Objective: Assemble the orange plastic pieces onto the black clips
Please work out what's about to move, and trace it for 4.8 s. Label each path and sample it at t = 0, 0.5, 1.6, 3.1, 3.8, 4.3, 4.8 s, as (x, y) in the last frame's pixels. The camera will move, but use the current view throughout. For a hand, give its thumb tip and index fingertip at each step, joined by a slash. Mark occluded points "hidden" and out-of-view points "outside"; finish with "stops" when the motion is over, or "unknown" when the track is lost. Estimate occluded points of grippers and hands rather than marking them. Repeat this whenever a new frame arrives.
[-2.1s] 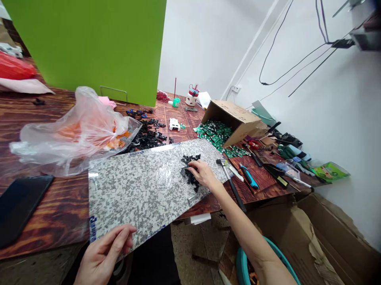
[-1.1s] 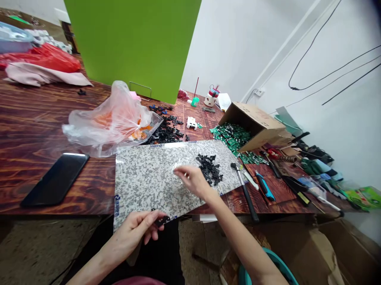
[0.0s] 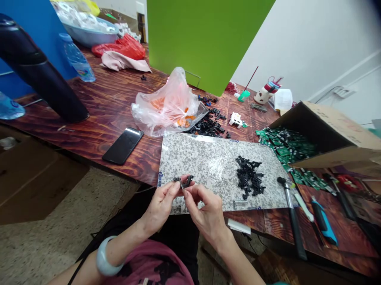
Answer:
black plastic clip: (185, 181) (186, 184) (185, 186) (184, 193) (186, 181) (187, 191) (187, 191)
left hand: (181, 182)/(189, 174) (180, 185)/(190, 176) (183, 188)/(185, 199) (185, 192)/(188, 198) (185, 186)/(187, 192) (186, 194)/(184, 204) (185, 196)/(180, 210)
right hand: (188, 193)/(185, 197) (188, 195)/(185, 200) (187, 193)/(190, 197) (190, 201)/(193, 194) (187, 195)/(188, 195) (194, 191)/(190, 194) (194, 194)/(192, 201)

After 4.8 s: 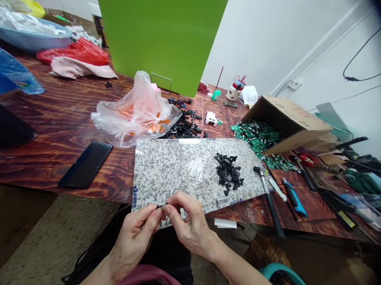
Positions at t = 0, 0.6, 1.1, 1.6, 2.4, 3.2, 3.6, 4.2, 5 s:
black plastic clip: (161, 206) (158, 194) (158, 194) (156, 192) (153, 194) (157, 196) (157, 196) (159, 200) (162, 206)
orange plastic piece: hidden hidden (161, 128) (169, 166) (161, 195) (159, 198) (159, 198) (162, 203) (163, 208)
left hand: (160, 212)/(157, 229) (152, 199)/(157, 201) (152, 197)/(159, 205) (150, 197)/(156, 203) (154, 201)/(157, 205) (158, 203)/(160, 211) (158, 204)/(161, 212) (158, 206)/(160, 214) (159, 212)/(164, 221)
right hand: (167, 208)/(168, 216) (172, 129)/(174, 127) (158, 129)/(160, 129) (163, 171)/(166, 167) (167, 192)/(167, 191) (166, 198)/(163, 197) (167, 198)/(163, 197) (163, 205)/(162, 195) (165, 208)/(164, 209)

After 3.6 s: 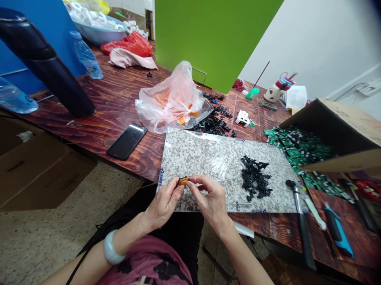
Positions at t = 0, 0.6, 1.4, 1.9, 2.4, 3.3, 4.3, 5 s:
black plastic clip: (182, 180) (184, 183) (186, 189) (206, 209) hidden hidden hidden hidden
orange plastic piece: (184, 182) (186, 187) (186, 192) (208, 210) hidden hidden hidden hidden
black plastic clip: hidden hidden hidden hidden hidden (262, 189) (190, 180) (192, 184)
left hand: (182, 186)/(183, 195) (182, 189)/(183, 196) (183, 194)/(185, 204) (187, 193)/(191, 181) (184, 187)/(187, 185) (193, 195)/(200, 190) (190, 182)/(196, 180) (187, 187)/(195, 188)
right hand: (191, 184)/(188, 182) (188, 189)/(187, 180) (189, 192)/(188, 192) (213, 214)/(211, 209) outside (268, 188)/(263, 190) (209, 186)/(206, 188) (192, 196)/(190, 201)

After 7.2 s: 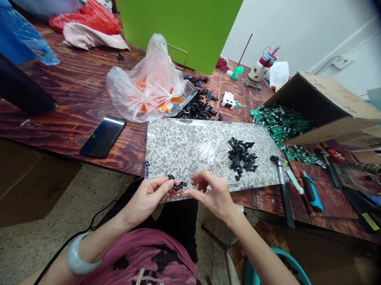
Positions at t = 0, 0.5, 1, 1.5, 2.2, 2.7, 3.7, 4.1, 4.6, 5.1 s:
black plastic clip: (178, 184) (177, 183) (178, 174) (176, 177) (167, 172) (167, 170) (173, 176) (173, 177) (174, 176) (177, 181)
orange plastic piece: hidden hidden hidden hidden (163, 108) (171, 120) (175, 178) (175, 180) (176, 178) (177, 183)
left hand: (176, 182)/(181, 190) (175, 181)/(180, 187) (176, 181)/(181, 190) (173, 182)/(172, 195) (161, 175)/(166, 182) (160, 173)/(167, 180) (174, 184)/(176, 189) (175, 185)/(177, 188) (174, 185)/(176, 190) (172, 188)/(175, 194)
right hand: (185, 192)/(193, 184) (183, 188)/(182, 187) (188, 176)/(186, 175) (181, 178)/(178, 179) (166, 114)/(166, 113) (173, 121)/(169, 118) (185, 179)/(179, 176) (185, 180)/(179, 177) (184, 181)/(179, 177) (181, 187)/(179, 177)

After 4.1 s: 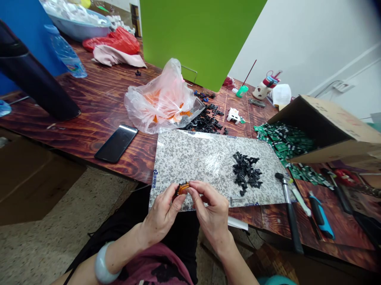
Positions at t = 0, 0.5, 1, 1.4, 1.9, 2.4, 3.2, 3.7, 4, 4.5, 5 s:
black plastic clip: (182, 186) (182, 185) (185, 190) (186, 199) (189, 199) (257, 228) hidden hidden hidden hidden hidden
orange plastic piece: (183, 189) (184, 188) (185, 193) (185, 201) (189, 201) (260, 229) hidden hidden hidden hidden hidden
black plastic clip: hidden hidden hidden hidden hidden hidden hidden (219, 190) (206, 195) (193, 184) (185, 183)
left hand: (183, 194)/(184, 197) (182, 194)/(183, 200) (180, 197)/(182, 204) (182, 203)/(182, 213) (185, 203)/(191, 206) (184, 197)/(192, 191) (186, 197)/(191, 195) (206, 196)/(213, 200) (203, 191)/(208, 196) (192, 183)/(193, 186) (183, 178)/(188, 184)
right hand: (194, 191)/(188, 187) (193, 191)/(188, 187) (189, 197)/(187, 187) (190, 205)/(187, 201) (194, 206)/(189, 197) (264, 236)/(261, 229) (254, 185)/(254, 181) (228, 199)/(224, 194) (213, 203)/(207, 199) (220, 170)/(220, 173) (222, 172)/(221, 174)

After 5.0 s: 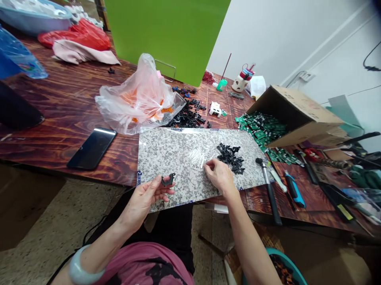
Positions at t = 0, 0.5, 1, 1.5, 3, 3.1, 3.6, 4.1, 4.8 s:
black plastic clip: (168, 180) (167, 179) (168, 178) (170, 180) (168, 185) (169, 187) (166, 192) (171, 189) (167, 182)
left hand: (165, 176)/(172, 181) (162, 176)/(171, 180) (162, 176)/(173, 178) (164, 181)/(176, 185) (166, 188)/(167, 200) (166, 190)/(166, 203) (168, 192)/(168, 207) (170, 187)/(173, 196) (168, 184)/(175, 188)
right hand: (207, 165)/(206, 167) (210, 163)/(208, 161) (171, 190)/(164, 189) (171, 191)/(166, 190) (172, 191)/(174, 189) (173, 193)/(174, 190) (171, 198)/(178, 192) (175, 196)/(181, 186) (175, 187)/(172, 182)

